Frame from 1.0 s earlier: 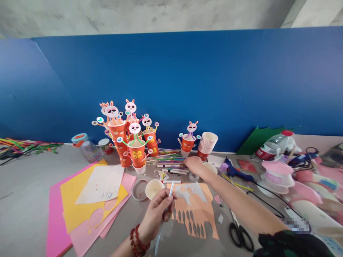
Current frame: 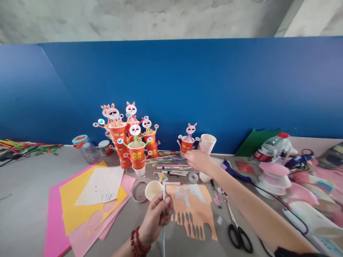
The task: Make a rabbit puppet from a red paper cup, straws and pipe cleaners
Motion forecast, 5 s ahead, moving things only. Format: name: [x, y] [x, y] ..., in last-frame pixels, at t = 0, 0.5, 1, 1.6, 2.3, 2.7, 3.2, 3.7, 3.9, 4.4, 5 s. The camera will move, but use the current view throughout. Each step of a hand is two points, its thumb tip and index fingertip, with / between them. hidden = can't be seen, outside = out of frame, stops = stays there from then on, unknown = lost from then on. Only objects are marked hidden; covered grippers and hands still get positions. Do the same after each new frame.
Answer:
light blue straw: [164, 214] [166, 220] [171, 223] [167, 208] [171, 218] [171, 219] [173, 221] [174, 225] [172, 227] [164, 238] [174, 223]
purple straw: hidden [201, 148] [191, 185] [176, 210] [180, 225] [174, 230] [180, 225] [179, 223] [178, 226] [168, 245] [176, 230]
purple straw: hidden [203, 145] [235, 183] [197, 191] [182, 218] [182, 222] [188, 213] [189, 211] [189, 212] [234, 192] [187, 221]
left hand: [170, 197]/[167, 207] [171, 199]/[171, 213] [174, 190]/[179, 188] [177, 191]/[179, 195] [183, 203]/[183, 207] [188, 210]/[186, 211] [190, 215]/[189, 220] [188, 213]/[183, 224] [186, 215]/[181, 227] [180, 215]/[176, 228] [187, 208]/[185, 224]

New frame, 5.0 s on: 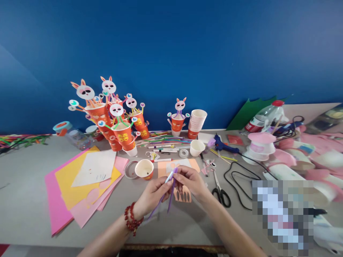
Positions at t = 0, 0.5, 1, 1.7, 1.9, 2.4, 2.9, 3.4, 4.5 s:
light blue straw: [160, 193] [159, 194] [154, 200] [155, 205] [153, 194] [157, 193] [158, 194] [159, 193] [159, 190]
purple straw: [162, 198] [163, 199] [174, 185] [171, 190] [169, 190] [166, 194] [166, 195] [166, 196] [167, 192]
purple straw: [172, 190] [170, 192] [176, 183] [173, 188] [171, 190] [170, 190] [170, 192] [171, 192] [170, 186]
left hand: [172, 180]/[171, 192] [172, 180]/[175, 192] [169, 190]/[166, 199] [167, 189]/[169, 203] [167, 180]/[167, 187] [176, 185]/[174, 189] [176, 184]/[174, 190] [178, 183]/[173, 189] [174, 178]/[169, 184]
right hand: [173, 174]/[174, 179] [173, 173]/[174, 178] [182, 163]/[182, 168] [180, 165]/[182, 170] [176, 169]/[178, 174] [172, 172]/[174, 177] stops

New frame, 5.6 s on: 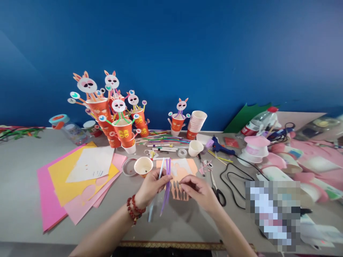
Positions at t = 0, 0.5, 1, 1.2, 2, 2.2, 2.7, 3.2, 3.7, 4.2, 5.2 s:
black-handled scissors: [215, 188] [214, 187] [217, 191] [219, 192] [185, 217] [184, 217] [182, 216] stops
right hand: [181, 185]/[180, 187] [212, 191]/[216, 193] [217, 197]/[223, 201] [223, 199]/[227, 203] [195, 240]/[196, 221] [189, 240]/[194, 220] [185, 230]/[194, 219] [183, 231]/[193, 220] [184, 228]/[192, 219] [183, 228]/[192, 219] [182, 224]/[194, 219]

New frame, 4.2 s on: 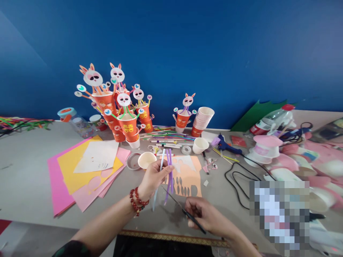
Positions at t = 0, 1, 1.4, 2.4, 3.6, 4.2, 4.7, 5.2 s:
light blue straw: [159, 177] [157, 177] [156, 178] [158, 179] [152, 177] [146, 177] [141, 176] [158, 192]
purple straw: [168, 177] [167, 177] [167, 175] [168, 173] [162, 170] [156, 169] [152, 169] [169, 196]
purple straw: [171, 174] [169, 174] [170, 174] [170, 172] [164, 170] [158, 169] [155, 169] [171, 197]
black-handled scissors: [184, 211] [185, 211] [186, 211] [183, 212] [224, 206] [219, 201] stops
left hand: [174, 165]/[167, 170] [172, 165]/[166, 170] [172, 168]/[166, 172] [172, 167]/[167, 172] [167, 164]/[161, 169] [160, 164]/[154, 169] [157, 164]/[154, 167] [178, 189]/[171, 190]
right hand: [185, 224]/[194, 215] [184, 220]/[196, 215] [183, 220]/[198, 216] [181, 224]/[194, 219] [224, 211]/[233, 219] [172, 223]/[166, 214] [135, 240]/[127, 239] [172, 173]/[172, 169]

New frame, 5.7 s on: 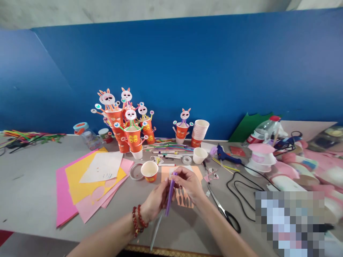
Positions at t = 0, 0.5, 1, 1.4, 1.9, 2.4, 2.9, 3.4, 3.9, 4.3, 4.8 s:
light blue straw: [161, 213] [167, 211] [167, 210] [166, 210] [165, 212] [165, 212] [165, 211] [165, 209] stops
left hand: [168, 176]/[177, 188] [175, 182]/[177, 188] [176, 185]/[175, 187] [175, 186]/[173, 186] [171, 184]/[174, 188] stops

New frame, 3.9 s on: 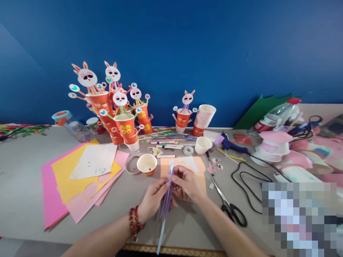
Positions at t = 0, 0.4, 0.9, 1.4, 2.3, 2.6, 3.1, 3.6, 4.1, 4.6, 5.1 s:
left hand: [172, 182]/[174, 186] [172, 182]/[174, 187] [172, 183]/[175, 187] [175, 185]/[178, 192] [174, 184]/[177, 190] [175, 185]/[178, 192] [173, 183]/[175, 191] [174, 185]/[176, 193] [175, 186]/[176, 195] [174, 185]/[176, 193] [174, 183]/[176, 190]

